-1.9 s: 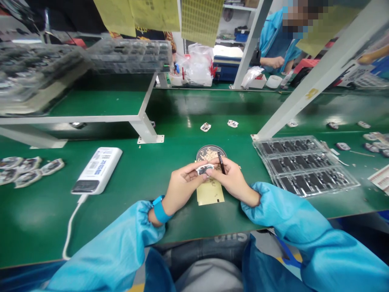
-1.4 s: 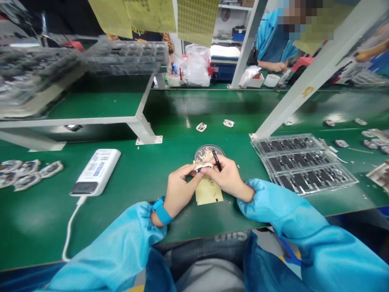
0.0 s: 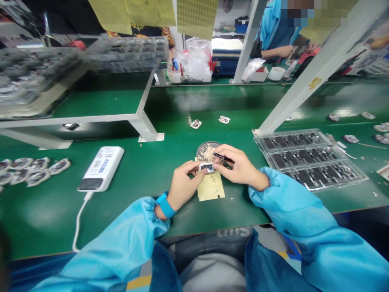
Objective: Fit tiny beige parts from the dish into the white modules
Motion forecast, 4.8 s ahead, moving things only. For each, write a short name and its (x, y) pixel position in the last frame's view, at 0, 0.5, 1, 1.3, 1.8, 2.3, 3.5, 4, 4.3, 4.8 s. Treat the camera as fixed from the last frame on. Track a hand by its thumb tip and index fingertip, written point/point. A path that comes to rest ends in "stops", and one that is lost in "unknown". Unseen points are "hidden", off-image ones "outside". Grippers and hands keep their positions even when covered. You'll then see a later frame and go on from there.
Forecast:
black tweezers: (224, 158) (216, 164) (218, 161) (221, 153) (237, 146) (227, 170) (237, 164) stops
white plastic module: (206, 168) (202, 167) (199, 159) (174, 122) (167, 123) (153, 127) stops
white plastic module: (196, 124) (196, 124) (196, 124) (196, 124) (190, 123) (195, 168) (205, 177) (204, 177) (204, 178) (206, 175)
left hand: (206, 169)/(209, 163) (204, 169)/(208, 162) (196, 159)/(199, 151) (174, 123)/(173, 116) (189, 130)/(185, 124) (209, 170)/(198, 158) (213, 174)/(207, 170) (213, 174)/(207, 170) (212, 173)/(208, 169) (214, 177)/(208, 168)
right hand: (214, 166)/(213, 163) (211, 168)/(207, 164) (213, 164)/(210, 159) (219, 153)/(217, 154) (229, 145)/(227, 156) (220, 179)/(222, 176) (223, 170)/(224, 169) (221, 172)/(221, 170) (221, 173)/(222, 170) (224, 170)/(225, 167)

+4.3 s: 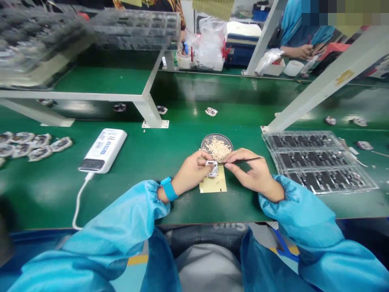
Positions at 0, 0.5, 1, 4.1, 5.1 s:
white plastic module: (211, 169) (213, 166) (212, 165) (198, 165) (210, 163)
left hand: (217, 166)/(212, 161) (218, 170)/(213, 160) (216, 162)/(215, 159) (209, 153)/(208, 153) (202, 149)/(210, 154)

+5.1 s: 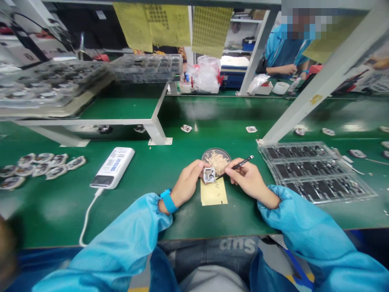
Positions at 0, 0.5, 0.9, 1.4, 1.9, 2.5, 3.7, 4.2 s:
black tweezers: (237, 166) (271, 152) (372, 177) (365, 168) (234, 148) (224, 161) stops
white plastic module: (209, 174) (205, 172) (208, 174) (207, 175) (203, 167) (206, 166) stops
small dark circuit board: hidden hidden hidden (362, 178) (223, 150) (207, 167) stops
left hand: (203, 162)/(211, 167) (215, 174)/(210, 161) (217, 173)/(212, 168) (217, 172)/(212, 170) (204, 164)/(208, 159) (211, 176)/(210, 157) stops
right hand: (226, 170)/(229, 170) (264, 152)/(257, 164) (358, 179)/(367, 184) (362, 176)/(369, 174) (222, 153)/(226, 152) (211, 167)/(214, 173) (213, 164)/(217, 175) (210, 167)/(216, 162)

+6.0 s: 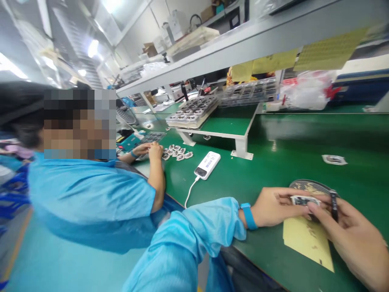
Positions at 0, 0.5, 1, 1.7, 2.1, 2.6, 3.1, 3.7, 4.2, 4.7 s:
black tweezers: (334, 206) hidden hidden (332, 210) (324, 212) (342, 201) (334, 209) (358, 207) outside (353, 210)
white plastic module: (305, 202) (307, 205) (312, 202) (331, 201) (327, 202) (324, 202) (322, 204) (282, 149) (287, 144) (287, 144)
white plastic module: (275, 144) (275, 144) (275, 144) (275, 144) (275, 144) (275, 144) (275, 144) (275, 144) (254, 147) (238, 149)
left hand: (320, 215)/(315, 195) (313, 216)/(313, 191) (315, 210)/(315, 198) (306, 206)/(315, 201) (301, 204)/(311, 199) (304, 203)/(306, 196) (306, 205)/(310, 199) (276, 150)/(275, 144) unknown

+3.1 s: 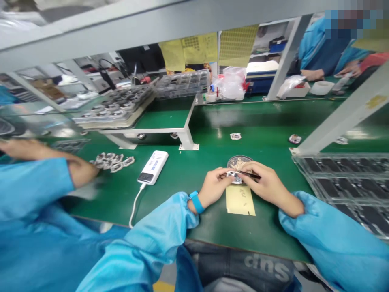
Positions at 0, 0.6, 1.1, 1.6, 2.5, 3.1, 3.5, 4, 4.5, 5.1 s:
black tweezers: (249, 174) (260, 168) (272, 161) (258, 171) (261, 190) (271, 182) (270, 185) (267, 185) (268, 183) (271, 178)
white plastic module: (234, 177) (213, 137) (209, 131) stops
white plastic module: (174, 135) (174, 135) (172, 140) (169, 144) (240, 188) (239, 189) (239, 189) stops
left hand: (235, 178)/(237, 172) (213, 138)/(213, 133) unknown
right hand: (241, 176)/(241, 174) (251, 167)/(250, 171) (265, 157)/(261, 170) (248, 179)/(249, 176) (253, 201)/(253, 199) (258, 187)/(259, 183) (256, 189)/(254, 186) (254, 191)/(252, 188) (252, 191)/(253, 187) (262, 190)/(262, 186)

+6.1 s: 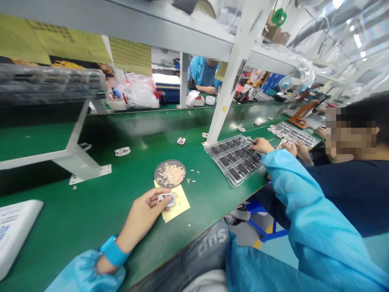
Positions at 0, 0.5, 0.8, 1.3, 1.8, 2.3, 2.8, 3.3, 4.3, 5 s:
black tweezers: (251, 142) (242, 137) (185, 163) (173, 174) (176, 174) (174, 173) (174, 175) (174, 177) (170, 177) (172, 183)
white plastic module: (167, 200) (163, 199) (156, 193) (156, 185) (158, 185) (159, 186) (158, 186) (159, 187) (161, 186) (159, 189)
small dark circuit board: (250, 148) (237, 138) (174, 167) (159, 187) (160, 186) (160, 187) (159, 187) (160, 188) hidden hidden
left hand: (173, 196)/(171, 192) (167, 193)/(166, 192) (154, 182)/(160, 185) (158, 191)/(157, 177) (161, 195)/(158, 176) (162, 192)/(159, 177) (163, 191)/(160, 178) (160, 187)/(161, 180) (163, 190)/(163, 181) (160, 193)/(164, 182)
right hand: (250, 149)/(252, 147) (237, 141)/(237, 140) (174, 172)/(174, 168) (163, 185)/(168, 190) (165, 183)/(170, 186) (164, 183)/(171, 188) (163, 186)/(166, 179) (162, 186)/(165, 183) (158, 189)/(164, 189) (164, 189)/(165, 188)

